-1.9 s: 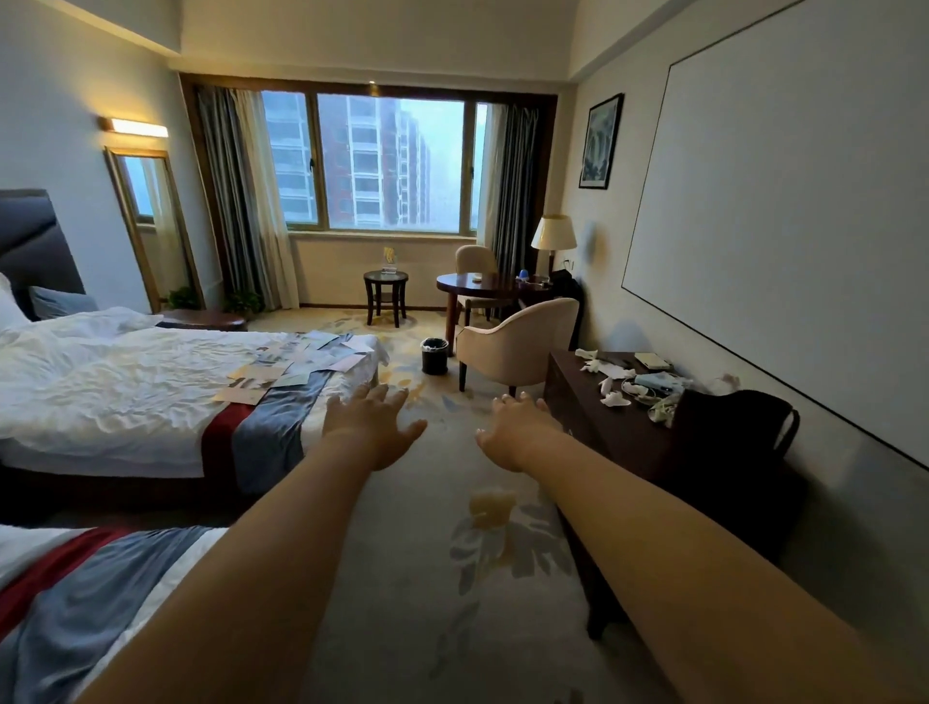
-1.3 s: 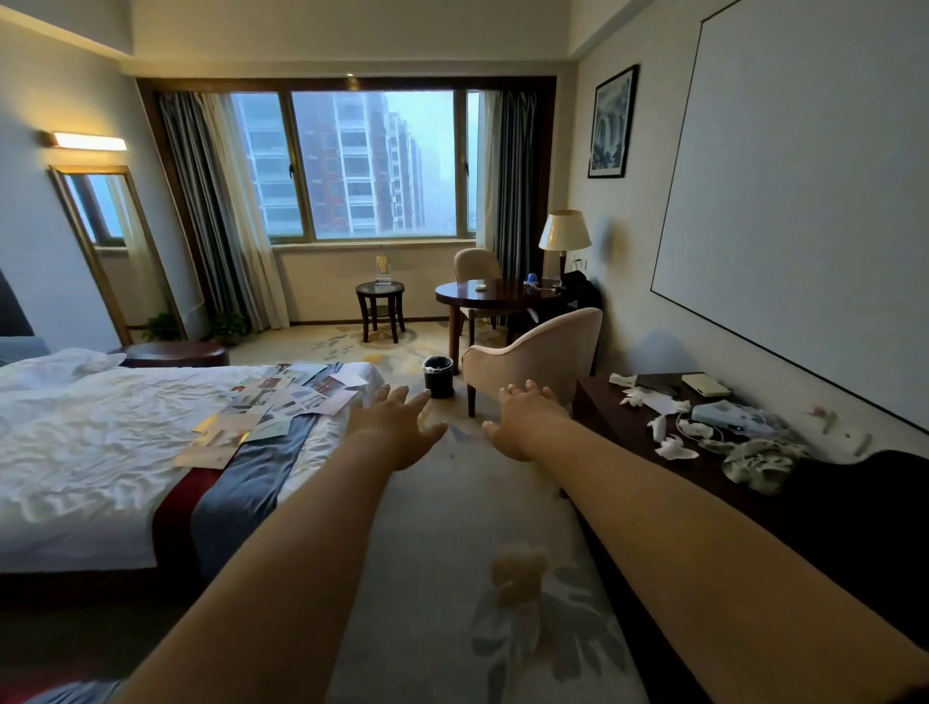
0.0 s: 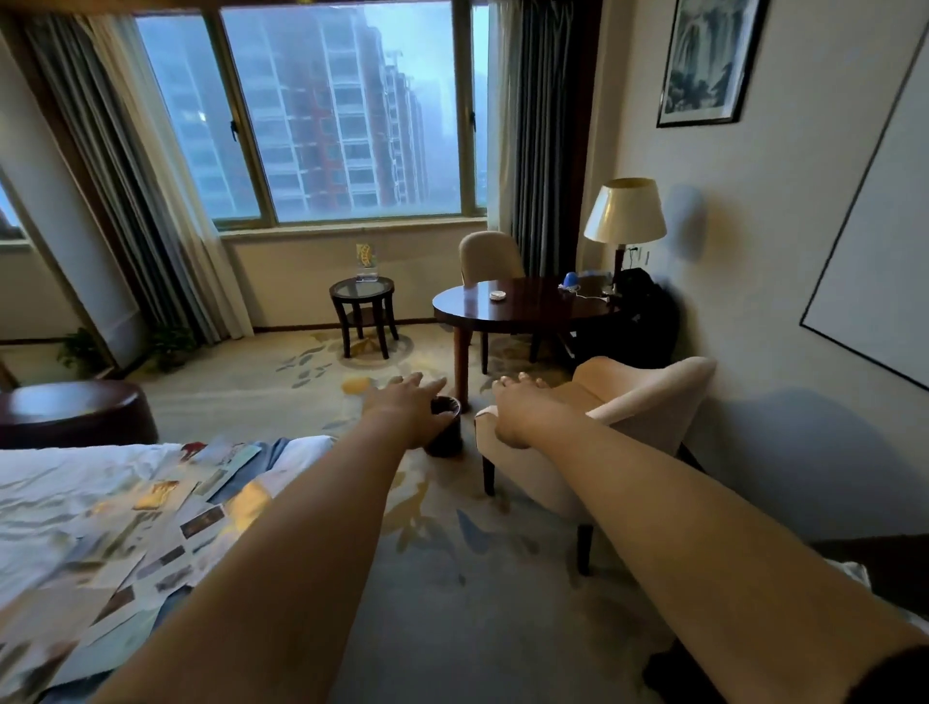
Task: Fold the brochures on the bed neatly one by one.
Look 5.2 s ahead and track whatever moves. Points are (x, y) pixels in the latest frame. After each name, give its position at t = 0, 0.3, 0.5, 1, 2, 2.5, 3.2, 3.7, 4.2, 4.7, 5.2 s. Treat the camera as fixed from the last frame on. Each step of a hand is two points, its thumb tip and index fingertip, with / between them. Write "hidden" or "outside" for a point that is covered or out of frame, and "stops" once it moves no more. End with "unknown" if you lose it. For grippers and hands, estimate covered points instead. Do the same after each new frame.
pink brochure with red monument cover: (90, 559) (90, 559) (90, 559) (90, 559) (90, 559) (90, 559) (96, 596) (92, 606) (144, 595) stops
left hand: (454, 411)/(443, 373) (386, 355)/(374, 332) (313, 344)/(297, 326) (112, 375)/(79, 368) (43, 486)/(3, 496) (139, 551)/(108, 567) (70, 635)/(46, 638) (34, 694)/outside (94, 677)/outside (104, 665)/outside (80, 674)/outside
right hand: (511, 418)/(500, 378) (426, 343)/(423, 322) (342, 337)/(337, 317) (149, 360)/(131, 348) (65, 471)/(32, 470) (160, 539)/(134, 536) (83, 618)/(61, 614) (48, 669)/(21, 671) (111, 660)/(83, 662) (130, 629)/(100, 629) (131, 629)/(101, 630)

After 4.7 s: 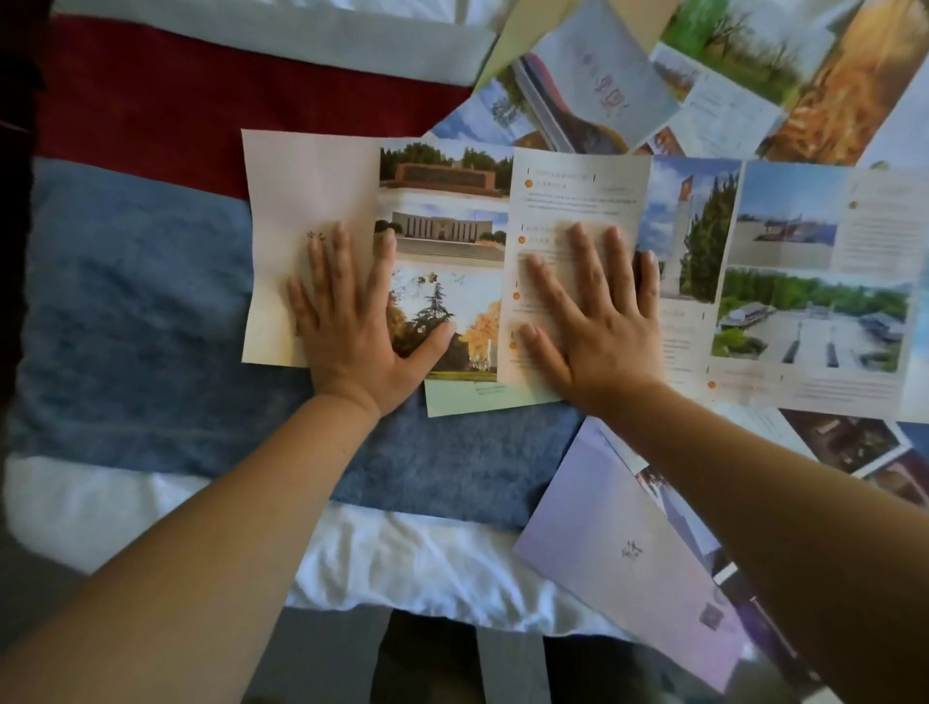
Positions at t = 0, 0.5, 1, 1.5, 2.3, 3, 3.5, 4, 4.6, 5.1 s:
pink brochure with red monument cover: (631, 273) (622, 273) (645, 278) (757, 286) (804, 293) (771, 299) (567, 330) (504, 337) (536, 343) (587, 347)
left hand: (446, 320)/(379, 233) (428, 283)/(331, 217) (463, 291)/(397, 226) (517, 291)/(503, 193) (628, 319)/(621, 243) (637, 315)/(587, 248) (454, 352)/(409, 288) (392, 351)/(333, 279) (442, 352)/(370, 264) (503, 354)/(428, 259)
right hand: (530, 324)/(545, 251) (532, 323)/(544, 252) (530, 321)/(544, 248) (578, 324)/(599, 244) (745, 331)/(789, 263) (717, 330)/(762, 258) (529, 371)/(560, 304) (509, 367)/(532, 297) (506, 367)/(530, 296) (566, 383)/(591, 312)

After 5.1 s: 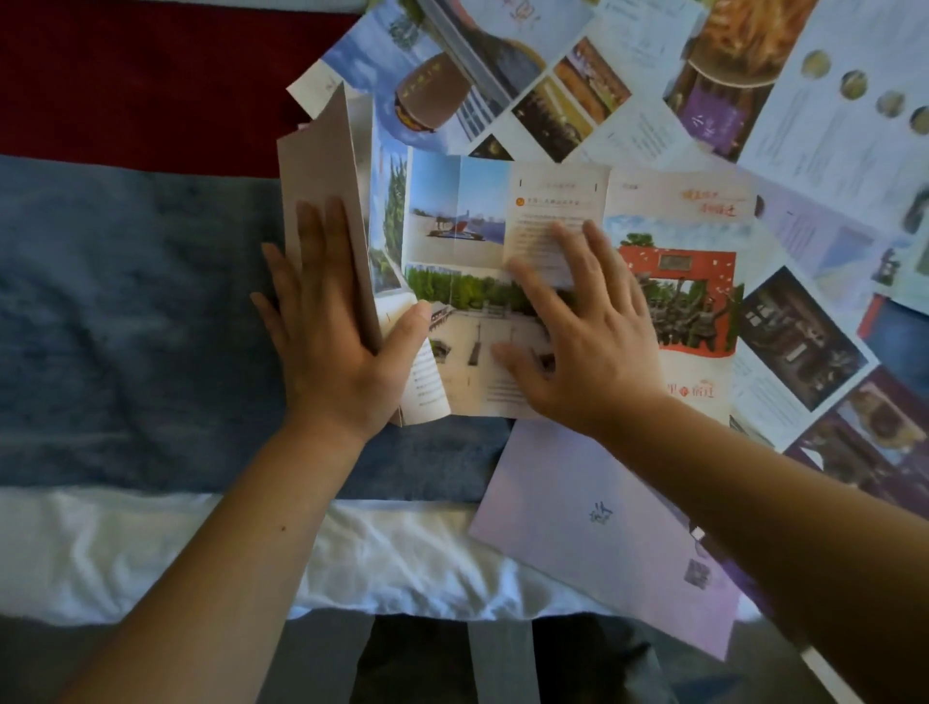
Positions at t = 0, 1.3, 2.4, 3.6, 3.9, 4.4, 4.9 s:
pink brochure with red monument cover: (515, 283) (648, 292) (639, 291) (384, 296) (384, 300) (394, 303) (488, 304)
left hand: (421, 300)/(325, 203) (615, 347)/(587, 234) (615, 308)/(609, 230) (382, 310)/(329, 241) (402, 316)/(320, 235) (418, 310)/(337, 230) (475, 290)/(477, 218)
right hand: (507, 334)/(526, 253) (663, 301)/(688, 236) (662, 301)/(685, 235) (438, 303)/(445, 231) (436, 300)/(459, 227) (447, 297)/(460, 228) (486, 324)/(494, 245)

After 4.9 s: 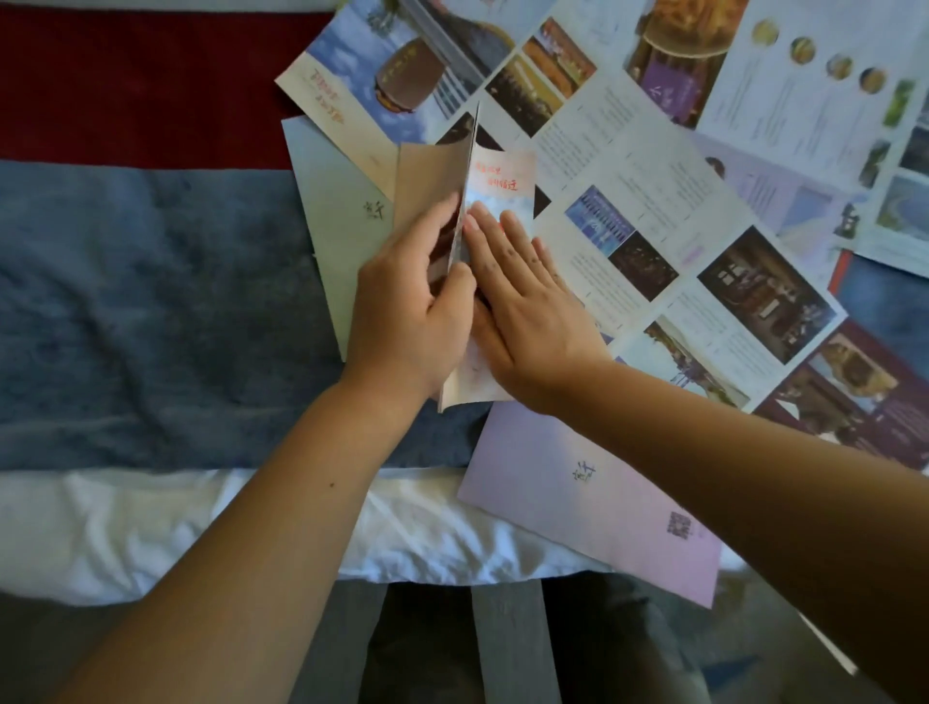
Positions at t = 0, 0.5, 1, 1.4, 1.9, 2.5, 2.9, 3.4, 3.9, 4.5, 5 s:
pink brochure with red monument cover: (467, 269) (340, 244) (304, 269) (191, 276) (107, 287) (149, 282) (150, 279) (107, 305) stops
beige brochure with wine jar cover: (624, 261) (624, 261) (624, 261) (624, 261) (624, 261) (624, 261) (624, 261) (624, 261) (624, 261) (668, 315) (624, 305)
left hand: (455, 256)/(453, 189) (287, 256)/(230, 166) (307, 304)/(274, 247) (173, 318)/(148, 257) (98, 333)/(66, 274) (186, 368)/(144, 290) (179, 346)/(146, 287) (211, 298)/(179, 233) (471, 254)/(441, 177) (533, 232)/(540, 160) (558, 233)/(548, 164)
right hand: (468, 290)/(473, 217) (392, 310)/(380, 237) (343, 335)/(331, 262) (212, 346)/(207, 276) (105, 360)/(98, 265) (193, 328)/(121, 236) (189, 337)/(126, 238) (231, 246)/(220, 152) (498, 275)/(504, 190) (594, 299)/(576, 232) (577, 265)/(570, 188)

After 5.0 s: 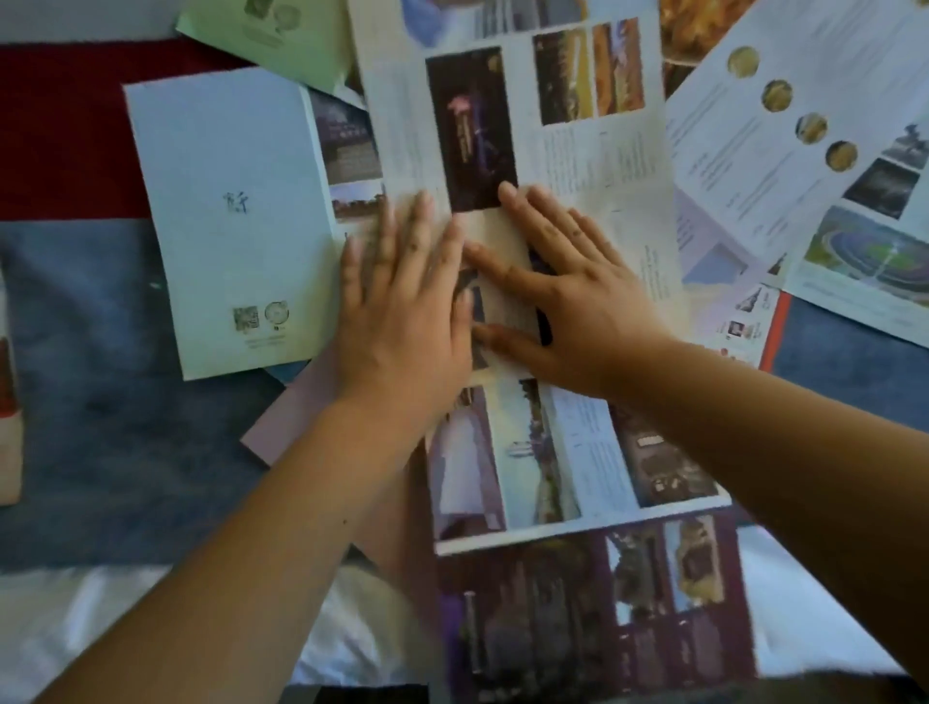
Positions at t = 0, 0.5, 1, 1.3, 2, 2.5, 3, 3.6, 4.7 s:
beige brochure with wine jar cover: (559, 348) (484, 286) (498, 303) (529, 289) (564, 260) (577, 257) (547, 254) (582, 253) (621, 262)
left hand: (460, 283)/(447, 205) (406, 318)/(403, 215) (386, 291)/(384, 214) (326, 308)/(306, 240) (154, 334)/(61, 267) (138, 330)/(48, 265) (209, 344)/(97, 255) (316, 348)/(272, 234) (453, 309)/(431, 237)
right hand: (483, 320)/(474, 231) (478, 235)/(539, 157) (442, 344)/(460, 257) (387, 332)/(386, 254) (234, 317)/(270, 225) (245, 311)/(271, 223) (256, 307)/(270, 224) (442, 294)/(475, 202) (519, 266)/(513, 200)

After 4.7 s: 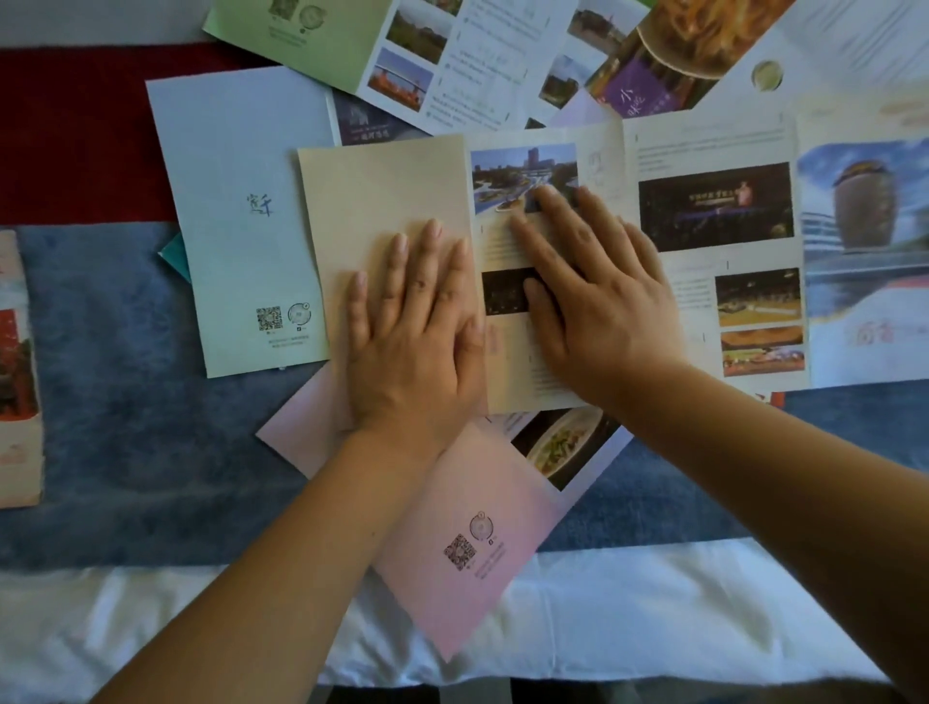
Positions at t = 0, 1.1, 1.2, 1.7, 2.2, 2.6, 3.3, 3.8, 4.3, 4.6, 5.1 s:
beige brochure with wine jar cover: (631, 264) (398, 327) (394, 328) (394, 332) (433, 327) (457, 322) (495, 316) (536, 314) (545, 309) stops
left hand: (471, 315)/(450, 243) (228, 381)/(146, 303) (224, 382)/(143, 305) (255, 374)/(188, 286) (282, 388)/(232, 283) (354, 386)/(286, 274) (434, 371)/(375, 262) (518, 371)/(474, 271) (548, 337)/(491, 268) (543, 333)/(493, 263) (546, 347)/(492, 271)
right hand: (538, 273)/(533, 206) (410, 347)/(431, 261) (404, 344)/(427, 262) (403, 342)/(424, 263) (376, 346)/(415, 258) (413, 361)/(415, 280) (594, 316)/(620, 239) (596, 314)/(620, 242) (598, 315)/(621, 243) (594, 315)/(619, 243) (589, 316)/(609, 239)

